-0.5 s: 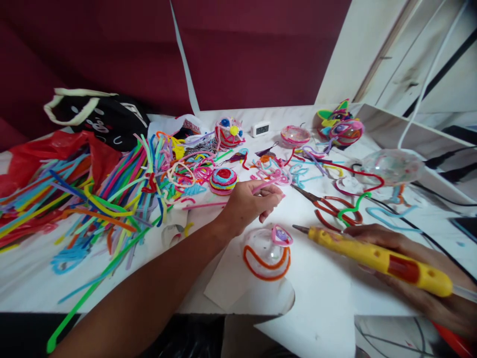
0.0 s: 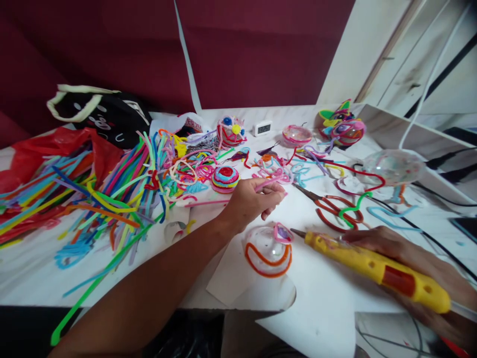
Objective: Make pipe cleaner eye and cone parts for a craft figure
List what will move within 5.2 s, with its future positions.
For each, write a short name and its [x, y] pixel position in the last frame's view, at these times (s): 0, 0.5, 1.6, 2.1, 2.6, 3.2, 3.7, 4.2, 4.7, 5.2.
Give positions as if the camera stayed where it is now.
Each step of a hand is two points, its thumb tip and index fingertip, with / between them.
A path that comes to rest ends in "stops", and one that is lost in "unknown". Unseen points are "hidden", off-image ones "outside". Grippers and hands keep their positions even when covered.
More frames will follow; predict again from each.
yellow hot glue gun: [370, 266] hidden [319, 233] stops
short pink pipe cleaner loop: [266, 185] [267, 183] [266, 185] [272, 188] [274, 189] [286, 216] [288, 213] [291, 212] [297, 213] [298, 212]
left hand: [285, 197]/[283, 194] [284, 195]/[282, 194] [288, 197]/[284, 197] [292, 202]/[288, 199] [289, 195]/[288, 203] [285, 190]/[290, 203] [290, 192]/[292, 195] [290, 192]/[288, 203] [292, 199]/[296, 200] [290, 202]/[295, 198]

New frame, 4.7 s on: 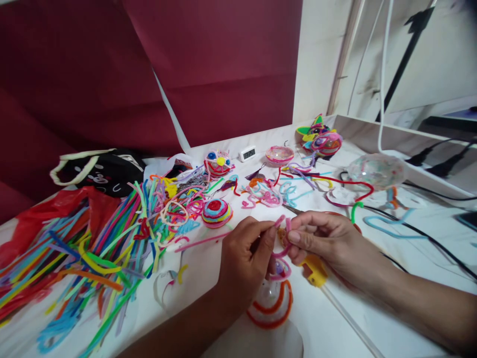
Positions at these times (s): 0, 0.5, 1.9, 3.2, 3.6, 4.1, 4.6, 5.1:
left hand: [274, 233]/[280, 232] [274, 235]/[280, 229] [276, 239]/[283, 229] [278, 240]/[286, 231] [278, 238]/[286, 231] [281, 240]/[286, 235] [280, 242]/[287, 235] [278, 244]/[286, 236]

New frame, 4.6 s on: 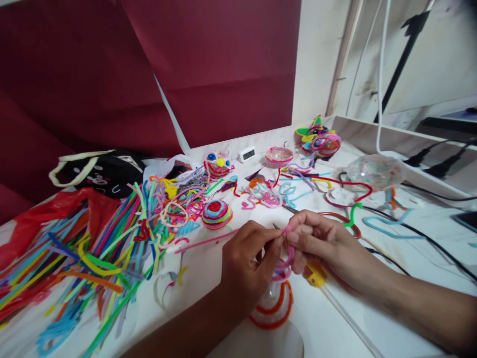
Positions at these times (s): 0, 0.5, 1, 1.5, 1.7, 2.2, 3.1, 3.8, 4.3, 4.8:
short pink pipe cleaner loop: [289, 254] [286, 251] [286, 246] [287, 246] [287, 248] [287, 249] [288, 250] [289, 252] [286, 252] [293, 232]
left hand: [280, 243]/[287, 236] [279, 245]/[286, 236] [279, 249]/[286, 239] [281, 251]/[285, 240] [281, 251]/[286, 240] [282, 253]/[286, 241] [282, 254]/[287, 242] [284, 256]/[289, 244] [272, 244]/[282, 232] [272, 238]/[272, 237]
right hand: [288, 237]/[290, 235] [288, 240]/[290, 242] [290, 244]/[291, 244] [289, 243]/[290, 242] [290, 243]/[291, 244] [289, 245]/[291, 242] [290, 247]/[292, 242] [292, 247]/[293, 244] [295, 243]/[298, 242] [303, 220]/[309, 221]

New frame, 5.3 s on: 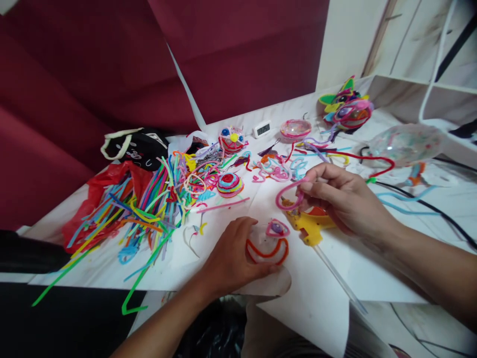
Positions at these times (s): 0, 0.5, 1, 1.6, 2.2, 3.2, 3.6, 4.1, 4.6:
short pink pipe cleaner loop: [290, 197] [290, 203] [290, 207] [290, 210] [291, 210] [302, 174] [298, 178] [293, 180] [292, 182]
clear plastic dome with orange trim: [266, 243] [266, 241] [249, 230] [249, 233] [250, 224] [298, 167] [295, 169] [290, 171] [291, 172]
teardrop pipe cleaner eye with purple bead: [277, 229] [275, 226] [268, 215] [268, 217] [274, 223] hidden hidden hidden hidden
left hand: [278, 270]/[260, 224] [272, 262]/[257, 225] [255, 245]/[242, 210] [254, 244]/[239, 215] [248, 232]/[232, 204] [288, 185]/[289, 181] [295, 192]/[290, 186] [293, 191]/[290, 190] [290, 190]/[289, 190]
right hand: [303, 186]/[310, 186] [299, 193]/[306, 193] [301, 193]/[308, 195] [299, 197]/[305, 197] [302, 197]/[308, 197] [318, 161]/[323, 170] [313, 165]/[317, 174] [309, 168]/[312, 177] [309, 170]/[312, 179]

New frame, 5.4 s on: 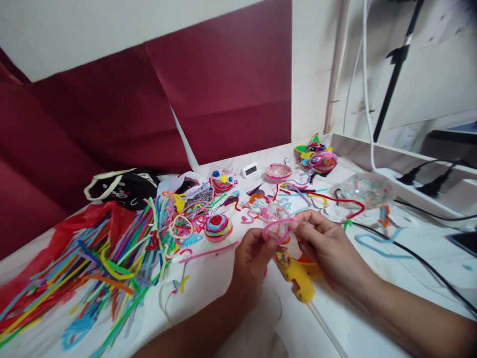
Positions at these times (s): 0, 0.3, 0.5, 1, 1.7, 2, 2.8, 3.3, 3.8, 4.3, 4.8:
short pink pipe cleaner loop: [277, 231] [277, 231] [276, 233] [280, 229] [276, 238] [273, 245] [271, 253] [271, 253] [270, 254] [259, 246] [230, 278]
clear plastic dome with orange trim: [276, 222] [275, 221] [276, 223] [260, 214] [248, 225] stops
left hand: [275, 240]/[275, 238] [276, 241]/[274, 239] [274, 241]/[273, 240] [248, 220]/[250, 222] [238, 223]/[237, 221] [252, 227]/[257, 225] [273, 248]/[279, 248] [271, 247]/[276, 246] [270, 245]/[275, 244] [263, 236]/[266, 239] [240, 268]/[242, 272]
right hand: [290, 222]/[296, 229] [290, 222]/[297, 230] [289, 223]/[296, 231] [294, 220]/[300, 227] [287, 228]/[294, 233] [283, 235]/[289, 238] [275, 252]/[281, 246] [274, 251]/[279, 245] [274, 251]/[280, 244] [278, 243]/[283, 234] [277, 247]/[281, 237]

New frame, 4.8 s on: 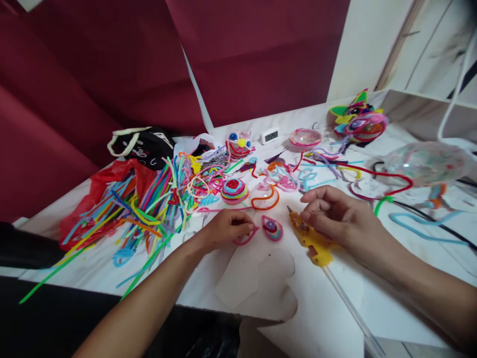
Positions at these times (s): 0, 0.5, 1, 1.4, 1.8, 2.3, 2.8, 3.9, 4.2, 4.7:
short pink pipe cleaner loop: [245, 235] [249, 243] [244, 246] [244, 246] [245, 246] [245, 246] [247, 248] [254, 245] stops
left hand: [255, 228]/[256, 231] [252, 236]/[257, 239] [245, 260]/[243, 235] [248, 263]/[245, 240] [249, 261]/[248, 239] [249, 258]/[251, 238] [246, 256]/[255, 234] [250, 224]/[258, 221] [253, 208]/[262, 208] [248, 214]/[255, 208]
right hand: [302, 212]/[305, 203] [299, 233]/[296, 234] [311, 260]/[306, 238] [310, 252]/[316, 235] [304, 248]/[307, 233] [267, 240]/[271, 226] [278, 243]/[274, 230] [322, 210]/[318, 211] [335, 187]/[330, 190] [420, 119]/[409, 123]

